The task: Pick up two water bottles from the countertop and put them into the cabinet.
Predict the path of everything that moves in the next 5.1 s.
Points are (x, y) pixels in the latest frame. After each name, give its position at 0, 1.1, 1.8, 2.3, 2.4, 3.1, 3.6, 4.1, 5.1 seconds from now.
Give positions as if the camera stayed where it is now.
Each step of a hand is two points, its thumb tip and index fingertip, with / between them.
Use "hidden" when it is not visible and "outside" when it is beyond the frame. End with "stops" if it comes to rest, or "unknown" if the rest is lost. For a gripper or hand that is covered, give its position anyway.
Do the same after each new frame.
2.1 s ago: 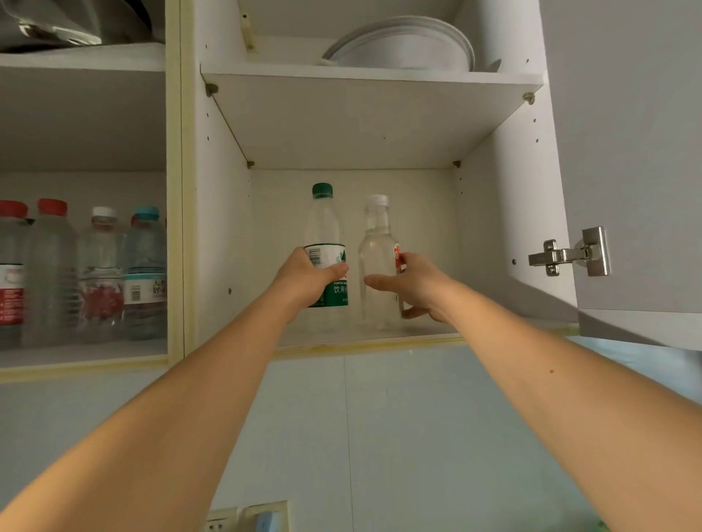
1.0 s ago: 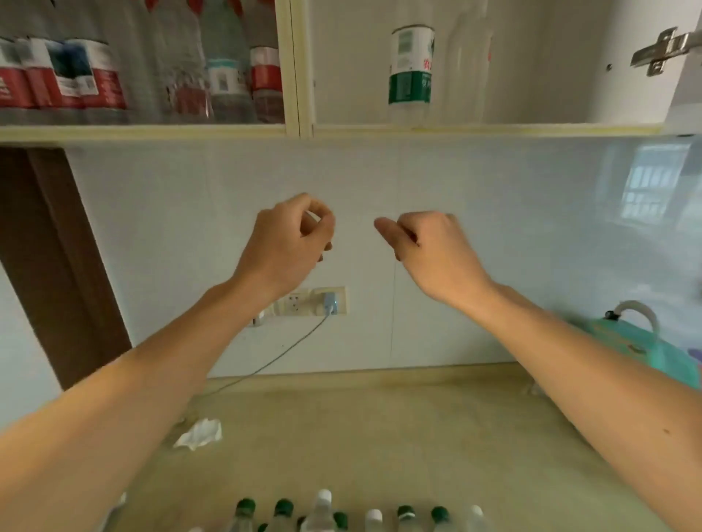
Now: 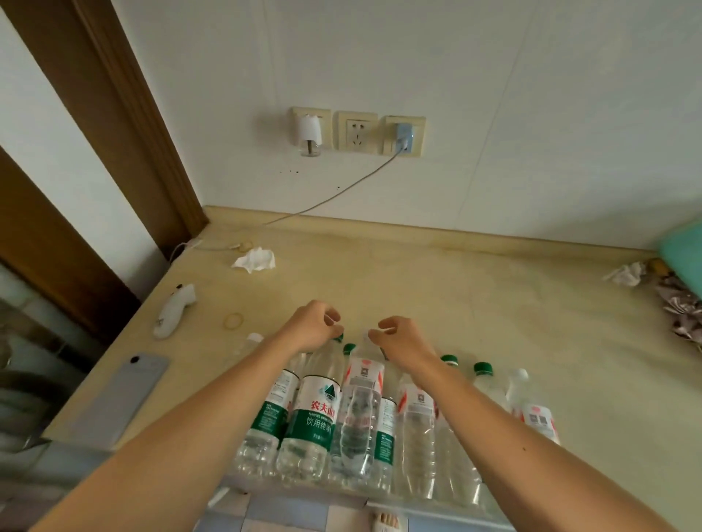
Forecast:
green-label water bottle: (315, 415) (403, 281) (422, 282) (408, 283) (408, 283) (444, 216) hidden hidden outside
red-label white-capped bottle: (359, 415) (439, 287) (459, 288) (449, 291) (450, 290) (515, 238) hidden hidden hidden
left hand: (342, 327)/(337, 318) (392, 233)/(393, 208) (411, 271)/(412, 250) (414, 317)/(391, 287) (414, 315)/(391, 288) (447, 255)/(418, 218) outside unknown
right hand: (367, 330)/(379, 324) (418, 267)/(428, 246) (445, 272)/(453, 257) (425, 325)/(446, 297) (425, 323)/(447, 295) (469, 270)/(498, 244) outside unknown

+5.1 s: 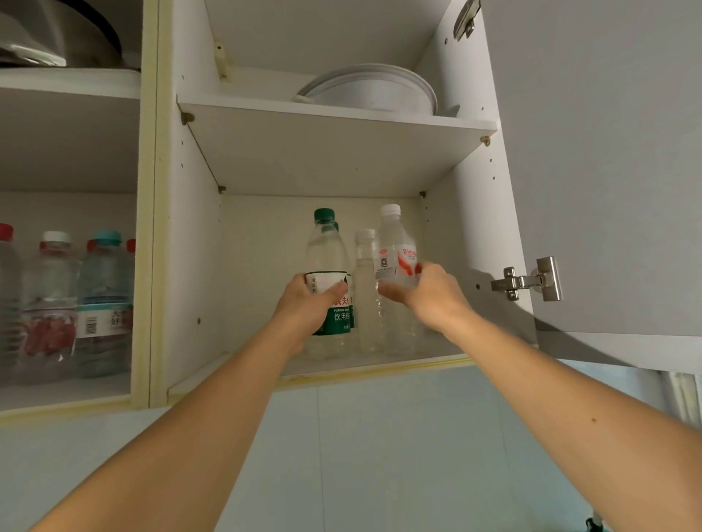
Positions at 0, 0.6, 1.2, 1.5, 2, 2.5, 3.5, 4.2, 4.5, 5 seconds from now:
green-label water bottle: (328, 285) (341, 283) stops
left hand: (344, 282)/(327, 278) (358, 301)/(337, 288) (285, 309)/(277, 329) (206, 469)/(203, 498) outside outside outside outside outside outside
right hand: (378, 280)/(403, 271) (381, 307)/(399, 281) (330, 329)/(337, 349) (271, 500)/(275, 531) outside outside outside outside outside outside

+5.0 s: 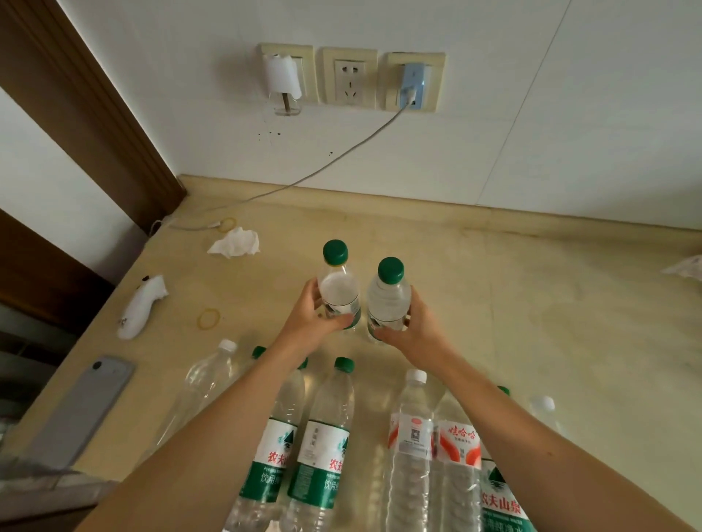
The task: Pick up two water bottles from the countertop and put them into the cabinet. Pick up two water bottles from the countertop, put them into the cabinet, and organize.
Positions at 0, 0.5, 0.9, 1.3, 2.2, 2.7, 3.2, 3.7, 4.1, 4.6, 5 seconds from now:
green-label bottle with yellow neck ring: (339, 289) (345, 232) (553, 8) hidden hidden hidden hidden hidden hidden hidden hidden
green-label water bottle: (387, 301) (448, 276) outside hidden hidden hidden hidden hidden hidden hidden hidden
left hand: (356, 317)/(336, 282) (360, 282)/(340, 238) (700, 130)/outside unknown
right hand: (372, 329)/(385, 294) (419, 307)/(447, 280) outside unknown

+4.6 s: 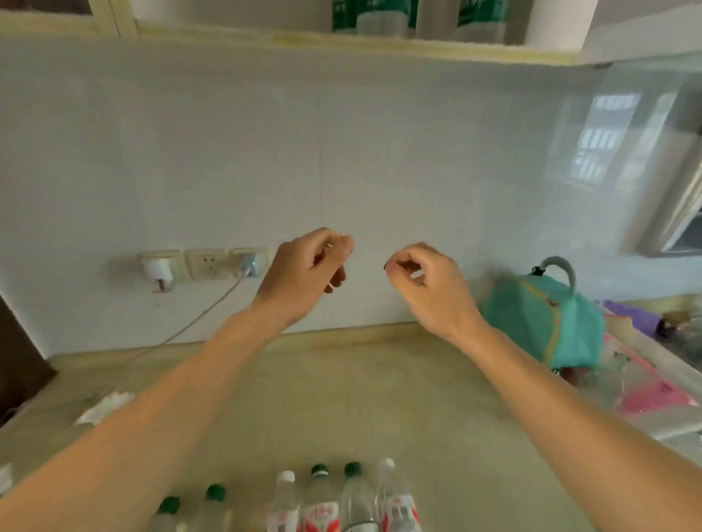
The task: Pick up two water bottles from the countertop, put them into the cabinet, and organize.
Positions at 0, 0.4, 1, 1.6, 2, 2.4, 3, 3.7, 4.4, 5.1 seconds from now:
green-label water bottle: (356, 502) (356, 502) outside (364, 475) (366, 423) (363, 421) (357, 422) (334, 309) outside outside
red-label white-capped bottle: (396, 500) (396, 500) outside (407, 478) (397, 416) (397, 413) (395, 417) (415, 325) outside outside
left hand: (347, 240)/(347, 257) (340, 415)/(334, 414) (363, 460)/(353, 469) (361, 402)/(363, 395) (365, 399)/(366, 381) (369, 404)/(359, 370) (371, 454)/(347, 426) (354, 341)/(327, 305) outside outside
right hand: (391, 269)/(386, 275) (387, 415)/(382, 420) (376, 471)/(384, 471) (389, 418)/(391, 408) (388, 398)/(395, 381) (384, 400)/(393, 368) (385, 455)/(389, 419) (384, 359)/(405, 321) outside outside

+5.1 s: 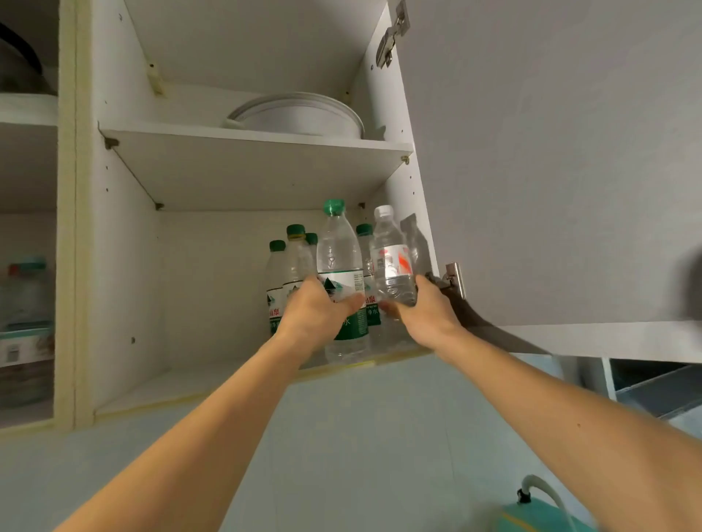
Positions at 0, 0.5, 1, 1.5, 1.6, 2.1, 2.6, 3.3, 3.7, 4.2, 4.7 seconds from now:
green-label water bottle: (275, 294) (275, 294) (275, 294) (275, 294) (275, 294) (266, 303) (224, 305) (207, 308) (210, 309) (203, 318) (193, 325)
green-label bottle with yellow neck ring: (297, 274) (297, 274) (297, 274) (292, 297) (291, 295) (290, 301) (288, 299) (246, 303) (238, 307) (239, 307) (233, 308)
left hand: (359, 291)/(338, 286) (367, 293)/(341, 297) (328, 281)/(314, 306) (257, 272)/(235, 268) (263, 273)/(243, 271) (279, 264)/(277, 272) (240, 266)/(218, 254) (213, 319)/(204, 246) (207, 324)/(201, 251) (194, 327)/(188, 263) (172, 332)/(178, 270)
right hand: (379, 298)/(397, 280) (389, 309)/(409, 296) (383, 321)/(414, 288) (282, 318)/(314, 279) (284, 319)/(316, 277) (289, 321)/(315, 279) (283, 331)/(306, 287) (243, 339)/(262, 294) (232, 343)/(249, 305) (232, 341)/(247, 308) (228, 343)/(241, 313)

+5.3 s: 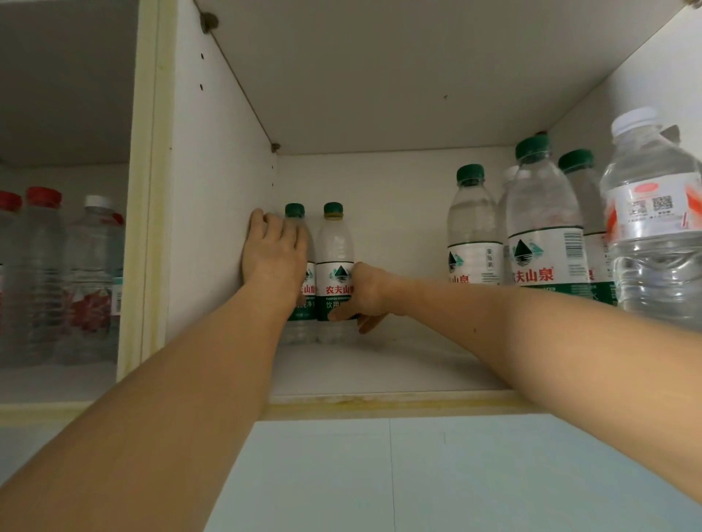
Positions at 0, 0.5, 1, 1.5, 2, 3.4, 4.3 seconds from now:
green-label water bottle: (474, 243) (474, 243) (474, 243) (474, 243) (481, 256) (369, 270) (370, 271)
green-label bottle with yellow neck ring: (335, 276) (333, 275) (353, 243) stops
green-label water bottle: (545, 230) (545, 230) (545, 230) (545, 230) (543, 251) (411, 268) (411, 269)
left hand: (290, 289)/(294, 218) (288, 292)/(291, 218) (341, 210)/(306, 180) (498, 234)/(436, 201) (500, 284)/(462, 232) (383, 302)/(360, 208) (379, 326)/(379, 220)
right hand: (329, 320)/(342, 300) (321, 320)/(345, 291) (401, 224)/(394, 211) (546, 279)/(583, 205) (531, 311)/(586, 230) (412, 326)/(421, 282) (405, 312)/(403, 216)

